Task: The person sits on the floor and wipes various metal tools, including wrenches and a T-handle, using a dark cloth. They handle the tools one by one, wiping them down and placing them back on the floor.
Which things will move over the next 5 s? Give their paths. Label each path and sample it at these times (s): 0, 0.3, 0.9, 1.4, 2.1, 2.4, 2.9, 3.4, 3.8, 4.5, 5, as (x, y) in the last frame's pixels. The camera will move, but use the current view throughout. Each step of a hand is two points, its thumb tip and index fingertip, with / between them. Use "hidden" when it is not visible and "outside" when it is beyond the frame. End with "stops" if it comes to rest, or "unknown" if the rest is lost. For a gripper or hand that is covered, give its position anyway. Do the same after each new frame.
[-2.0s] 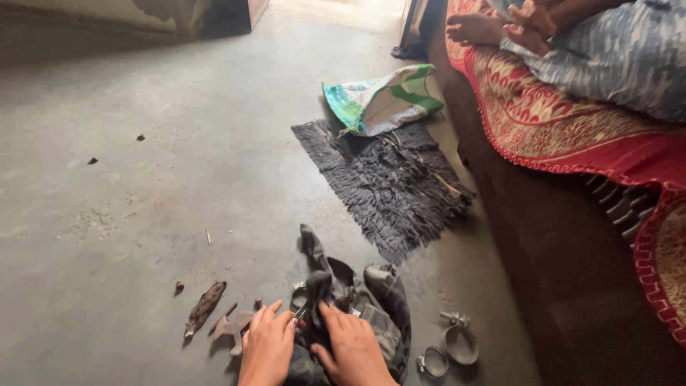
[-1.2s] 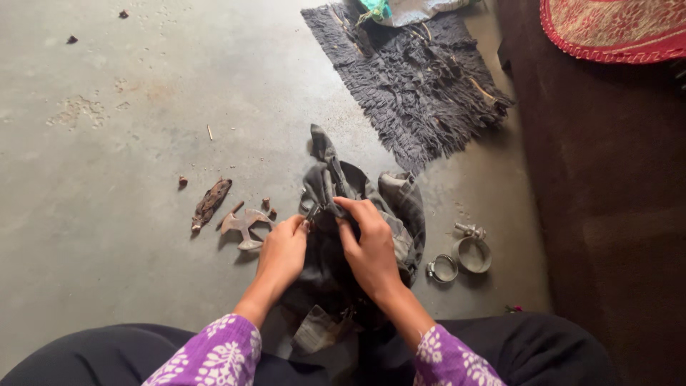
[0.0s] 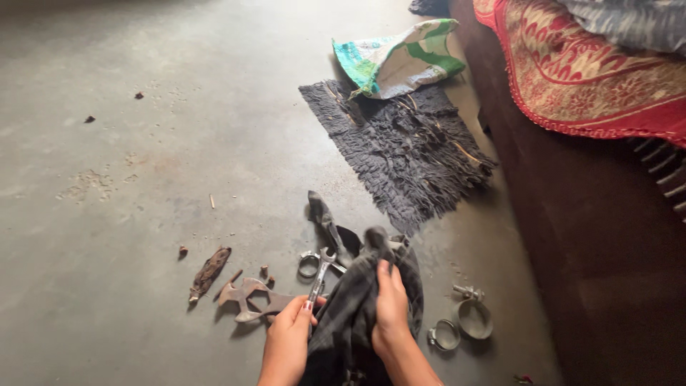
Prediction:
silver open-ended wrench: (317, 284) (306, 304) (343, 281) (334, 253) (279, 299) (271, 261) (326, 299) (320, 317) (326, 304) (310, 269) (306, 301)
left hand: (307, 307)/(319, 304) (306, 307)/(304, 293) (320, 324)/(316, 308) (322, 325)/(321, 293) (274, 277)/(272, 276) (236, 260)/(240, 261) (314, 315)/(310, 308) (320, 330)/(308, 328) (311, 333)/(308, 331) (293, 303)/(292, 298) (299, 312)/(301, 319)
right hand: (382, 265)/(379, 257) (334, 294)/(320, 292) (331, 309)/(327, 293) (333, 312)/(323, 300) (327, 348)/(319, 325) (344, 308)/(347, 294) (338, 289)/(325, 291) (332, 288)/(323, 293) (363, 268)/(354, 277) (313, 306)/(314, 294) (331, 291)/(315, 268)

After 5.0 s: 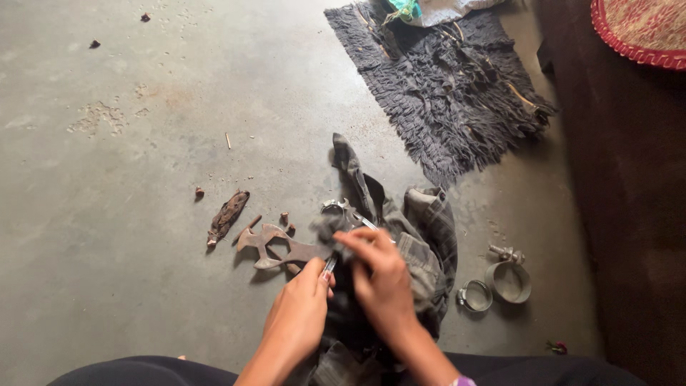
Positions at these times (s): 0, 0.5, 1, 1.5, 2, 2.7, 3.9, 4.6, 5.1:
dark plaid cloth: (386, 273) (383, 277) (383, 286) (393, 310) (394, 310) (399, 313) (398, 313) (401, 294) (400, 286)
silver open-ended wrench: (330, 265) (334, 269) (325, 297) (335, 291) (336, 322) (330, 324) (319, 339) (361, 310) hidden
left hand: (322, 276)/(324, 283) (320, 291)/(325, 299) (318, 297)/(324, 305) (319, 299)/(323, 307) (322, 319)/(335, 329) (322, 317)/(332, 323) (320, 323)/(326, 311) (351, 324)/(359, 327) (288, 299)/(261, 296)
right hand: (359, 257)/(342, 230) (362, 256)/(351, 231) (346, 294)/(340, 261) (341, 325)/(336, 287) (355, 295)/(350, 272) (353, 308)/(348, 290) (336, 336)/(332, 318) (380, 284)/(396, 266) (406, 278)/(411, 264)

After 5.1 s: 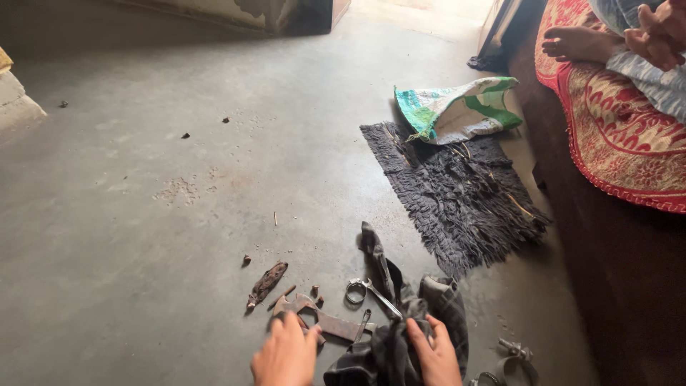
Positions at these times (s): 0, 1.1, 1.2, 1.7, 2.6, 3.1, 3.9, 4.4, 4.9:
dark plaid cloth: (407, 332) (400, 342) (401, 345) (403, 337) (410, 333) (414, 332) (423, 323) (424, 329) (421, 330)
rusty flat multi-hole wrench: (330, 324) (342, 325) (339, 317) (348, 318) (366, 320) (366, 326) (365, 345) (378, 306) (355, 313)
left hand: (316, 327)/(293, 324) (312, 309)/(306, 313) (304, 304)/(298, 308) (313, 332)/(308, 330) (331, 332)/(322, 329) (347, 335)/(343, 349) (325, 340)/(345, 360) (321, 338)/(339, 362) (318, 332)/(335, 353)
right hand: (413, 323)/(417, 314) (396, 345)/(410, 326) (395, 342)/(408, 323) (387, 341)/(392, 319) (395, 340)/(398, 321) (396, 335)/(394, 319) (378, 331)/(373, 316) (361, 346)/(363, 327) (358, 346)/(355, 331)

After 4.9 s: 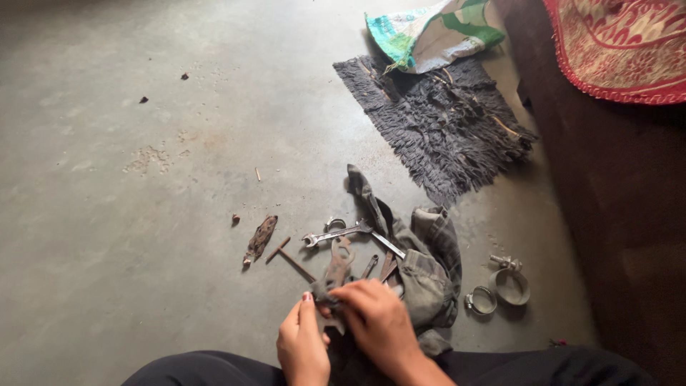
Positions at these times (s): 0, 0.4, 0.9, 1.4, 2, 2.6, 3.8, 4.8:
dark plaid cloth: (409, 279) (407, 285) (408, 281) (411, 277) (408, 284) (413, 290) (416, 288) (421, 290)
rusty flat multi-hole wrench: (337, 273) (331, 267) (339, 262) (350, 264) (340, 290) (349, 293) (359, 272) (357, 292)
left hand: (305, 295)/(326, 312) (305, 287)/(325, 297) (308, 280)/(328, 295) (312, 286)/(329, 315) (311, 293)/(331, 320) (312, 298)/(338, 322) (312, 294)/(331, 303) (324, 303)/(338, 308)
right hand: (347, 303)/(342, 289) (342, 305)/(335, 290) (350, 288)/(344, 274) (352, 290)/(347, 277) (360, 275)/(354, 265) (368, 306)/(367, 290) (352, 303)/(351, 294) (370, 288)/(374, 278)

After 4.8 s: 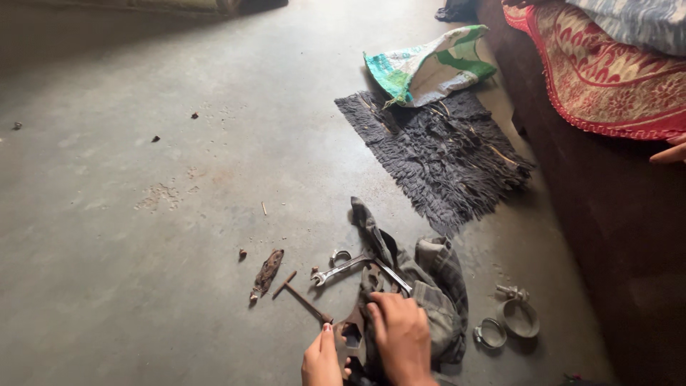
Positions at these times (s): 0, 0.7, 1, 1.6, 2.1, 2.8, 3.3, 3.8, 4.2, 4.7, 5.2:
dark plaid cloth: (420, 309) (414, 314) (412, 311) (414, 309) (418, 316) (405, 299) (416, 300) (417, 299) (419, 299) (420, 304) (418, 305)
rusty flat multi-hole wrench: (359, 313) (356, 310) (362, 290) (353, 319) (352, 328) (356, 296) (355, 280) (353, 281) (351, 287) (353, 279) (351, 286)
left hand: (327, 325)/(341, 330) (323, 333)/(324, 330) (334, 339)/(330, 332) (327, 350)/(322, 337) (326, 342)/(312, 338) (341, 333)/(347, 334) (333, 344)/(311, 316) (347, 353)/(316, 321) (340, 352)/(313, 318) (328, 335)/(314, 319) (327, 329)/(310, 314)
right hand: (371, 307)/(375, 298) (355, 340)/(341, 329) (349, 316)/(350, 305) (375, 280)/(375, 277) (375, 292)/(367, 287) (400, 256)/(403, 244) (349, 297)/(345, 292) (353, 296)/(350, 291) (347, 309)/(348, 296) (342, 305)/(340, 298) (339, 309)/(336, 306)

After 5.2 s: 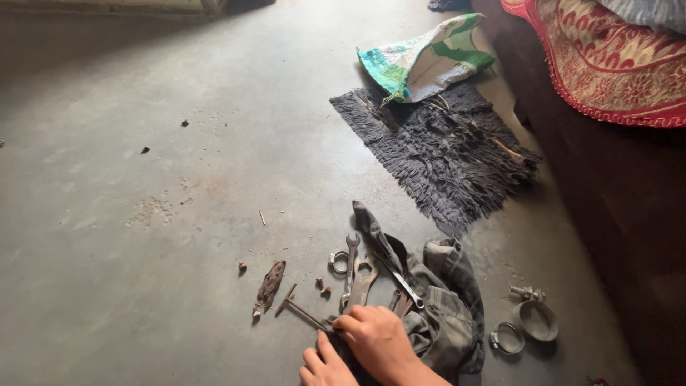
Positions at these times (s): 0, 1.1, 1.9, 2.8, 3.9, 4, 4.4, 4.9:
dark plaid cloth: (431, 316) (422, 309) (425, 309) (420, 305) stops
rusty flat multi-hole wrench: (359, 294) (354, 306) (360, 292) (357, 281) (352, 297) (358, 286) (349, 305) (345, 305)
left hand: (336, 340)/(317, 326) (324, 352)/(319, 328) (344, 369)/(319, 329) (331, 357)/(325, 346) (324, 356)/(320, 347) (339, 356)/(322, 347) (334, 357)/(323, 351) (331, 353)/(321, 350)
right hand: (347, 324)/(344, 320) (370, 279)/(370, 270) (354, 323)/(350, 310) (345, 322)/(342, 310) (350, 308)/(346, 291) (337, 315)/(332, 300) (347, 307)/(344, 300) (356, 288)/(351, 279)

